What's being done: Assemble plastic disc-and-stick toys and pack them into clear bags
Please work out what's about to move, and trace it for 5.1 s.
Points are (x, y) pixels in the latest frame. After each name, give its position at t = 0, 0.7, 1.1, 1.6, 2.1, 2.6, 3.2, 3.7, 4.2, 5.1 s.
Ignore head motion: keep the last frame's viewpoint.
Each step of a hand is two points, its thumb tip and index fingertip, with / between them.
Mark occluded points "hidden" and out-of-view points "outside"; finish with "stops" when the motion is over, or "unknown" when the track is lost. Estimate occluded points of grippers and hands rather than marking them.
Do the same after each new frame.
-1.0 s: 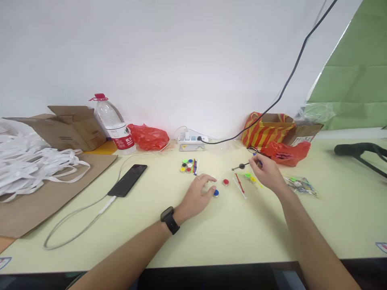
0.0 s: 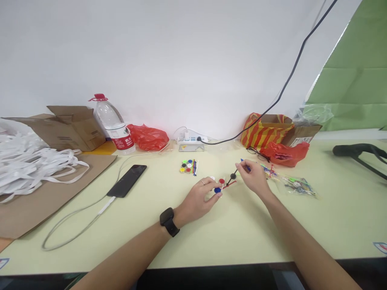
black disc-and-stick toy: (233, 176) (227, 176) (244, 183) stops
blue disc: (217, 190) (215, 195) (216, 196) (213, 193) (208, 183) (209, 183) (208, 184) (208, 184) (213, 182) (207, 175)
blue stick: (246, 166) (240, 166) (246, 165) (237, 163) (222, 176) (206, 185) (209, 185) (208, 185) (212, 188) (208, 175)
red disc: (222, 181) (215, 174) stops
red stick: (229, 184) (216, 179) stops
left hand: (221, 195)/(225, 191) (220, 199)/(221, 199) (221, 200)/(223, 198) (220, 198)/(217, 195) (215, 189)/(213, 183) (215, 187)/(216, 183) (210, 186)/(216, 183) (211, 186)/(216, 184) (213, 186)/(214, 181) (209, 177)/(206, 175)
right hand: (237, 164)/(241, 173) (232, 164)/(235, 173) (243, 169)/(248, 176) (239, 168)/(234, 164) (226, 176)/(221, 179) (216, 186)/(215, 188) (216, 187)/(214, 189) (217, 185)/(213, 187) (221, 179)/(215, 174) (229, 170)/(228, 188)

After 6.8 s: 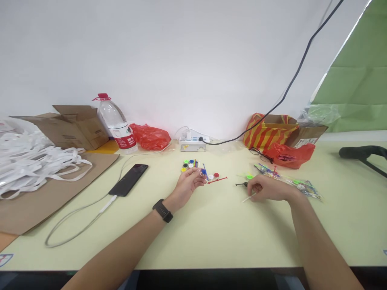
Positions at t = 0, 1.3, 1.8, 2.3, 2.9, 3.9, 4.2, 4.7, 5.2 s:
blue disc: (204, 172) (234, 172) hidden hidden hidden hidden hidden hidden hidden
blue stick: (206, 172) (235, 172) (233, 173) (237, 175) stops
white disc: (210, 177) (212, 177) (209, 186) (207, 195) (213, 188) (213, 183) stops
white stick: (249, 197) hidden hidden hidden (211, 194) (213, 185) (214, 185) (214, 186) (217, 189)
left hand: (204, 170)/(203, 172) (212, 188)/(218, 177) (207, 184)/(215, 182) (212, 197)/(213, 199) (220, 193)/(217, 190) (215, 187)/(217, 183) (213, 189)/(215, 187) (215, 190)/(215, 189) (217, 187)/(215, 184)
right hand: (253, 201)/(251, 199) (235, 176)/(232, 173) (238, 174)/(239, 174) (235, 172)/(231, 170) (219, 186)/(216, 186) (218, 185)/(215, 184) (219, 186)/(217, 186) (219, 184)/(218, 182) (228, 178)/(229, 160)

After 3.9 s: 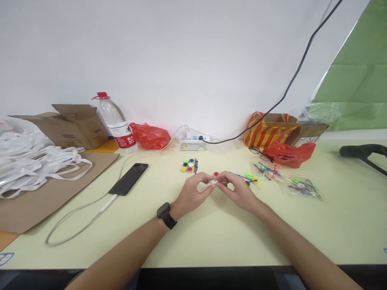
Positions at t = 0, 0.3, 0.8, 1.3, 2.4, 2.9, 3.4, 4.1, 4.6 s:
white disc: (213, 182) (214, 183) (214, 184) (215, 181) (205, 171) (202, 170) stops
white stick: (212, 184) (213, 184) (213, 185) (217, 187) (207, 172) (203, 170) (202, 170) stops
red stick: (217, 179) (217, 179) (217, 179) (217, 179) (219, 187) (220, 180) (229, 169) (227, 164) (224, 173)
left hand: (215, 186)/(217, 182) (212, 188)/(215, 185) (214, 189)/(215, 188) (217, 186)/(215, 182) (204, 168)/(206, 169) (201, 166)/(204, 168) stops
right hand: (218, 184)/(215, 183) (219, 185)/(217, 185) (219, 182)/(218, 181) (227, 177)/(229, 159) (223, 185)/(219, 188) (225, 181)/(221, 182) (231, 172)/(224, 169) (234, 170)/(229, 170) (231, 177)/(227, 176)

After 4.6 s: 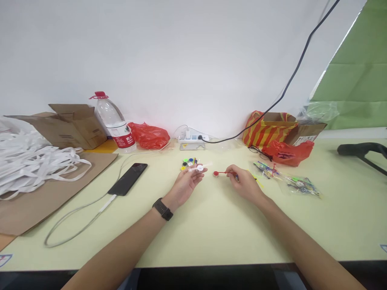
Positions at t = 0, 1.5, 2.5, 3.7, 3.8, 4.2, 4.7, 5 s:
white disc: (200, 168) (201, 169) (215, 178) hidden hidden hidden hidden hidden
white stick: (201, 167) (204, 169) (212, 178) hidden hidden hidden hidden hidden
red disc: (216, 173) (209, 197) (208, 198) (209, 190) (209, 188) (211, 181) stops
red stick: (224, 172) (218, 188) (225, 178) (225, 183) (228, 180) (222, 177) (214, 177) (212, 178)
left hand: (198, 166)/(201, 166) (200, 168)/(202, 167) (214, 184)/(211, 175) (215, 197)/(212, 192) (215, 196)/(212, 190) (218, 194)/(215, 182) (217, 186)/(216, 180) (215, 185)/(215, 180)
right hand: (231, 176)/(227, 176) (226, 186)/(221, 190) (219, 180)/(220, 186) (229, 184)/(227, 185) (233, 182)/(231, 184) (230, 171)/(222, 174) (220, 183)/(213, 179) (219, 185)/(213, 181)

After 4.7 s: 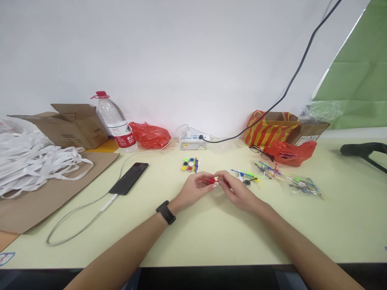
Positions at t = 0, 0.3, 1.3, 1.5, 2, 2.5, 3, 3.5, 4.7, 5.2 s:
red stick: (215, 177) (214, 178) (213, 187) (218, 184) (214, 176) (213, 176) (214, 178) (214, 179) (217, 182) (215, 179)
left hand: (218, 186)/(217, 180) (216, 184)/(216, 180) (217, 186)/(215, 186) (218, 185)/(216, 180) (213, 178)/(210, 174) (212, 177)/(209, 173) (214, 179)/(211, 175) (214, 179)/(212, 175) (217, 182)/(215, 180) (215, 179)/(213, 176)
right hand: (221, 183)/(214, 179) (221, 185)/(214, 181) (221, 178)/(219, 180) (225, 176)/(224, 162) (226, 176)/(233, 196) (224, 176)/(227, 196) (223, 177)/(226, 196) (219, 181)/(228, 195) (219, 183)/(232, 192) (226, 176)/(230, 192)

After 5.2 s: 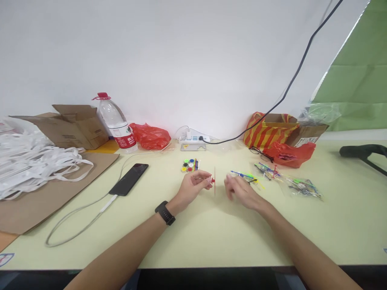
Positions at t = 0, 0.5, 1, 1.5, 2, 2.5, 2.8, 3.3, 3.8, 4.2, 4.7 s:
black disc-and-stick toy: (247, 183) (247, 183) (247, 183) (240, 185) (241, 187) (243, 190) (231, 194) (222, 194) stops
blue disc: (241, 175) (241, 175) (241, 175) (241, 175) (217, 184) stops
blue stick: (240, 173) (240, 173) (240, 173) (240, 173) (216, 182) stops
white disc: hidden hidden (240, 181) (240, 181) (240, 181) (240, 181) (224, 191) (215, 191) stops
white stick: hidden hidden (241, 183) (241, 187) (222, 190) (232, 191) (223, 190) (216, 189) stops
red stick: (215, 180) (214, 179) (212, 184) (212, 186) (211, 185) stops
green disc-and-stick toy: (249, 176) (249, 176) (249, 176) (249, 176) (249, 176) (249, 176) (223, 182) (220, 180) stops
yellow disc-and-stick toy: (255, 180) (255, 180) (255, 180) (255, 180) (255, 180) (255, 180) (228, 185) (220, 185) stops
left hand: (214, 180)/(212, 177) (212, 179)/(212, 176) (213, 181)/(211, 180) (216, 186)/(211, 186) (211, 186)/(209, 176) (217, 196)/(219, 181) (219, 200)/(223, 181) (222, 205)/(225, 183) (220, 201)/(223, 181) (217, 199)/(220, 180) (216, 196)/(220, 179)
right hand: (225, 177)/(229, 194) (234, 168)/(234, 186) (243, 161)/(243, 173) (236, 176)/(239, 174) (222, 183)/(219, 180) (239, 172)/(243, 181) (226, 177)/(227, 185) (223, 178)/(220, 179) (221, 181)/(215, 183) (218, 200)/(216, 177) (224, 197)/(215, 181)

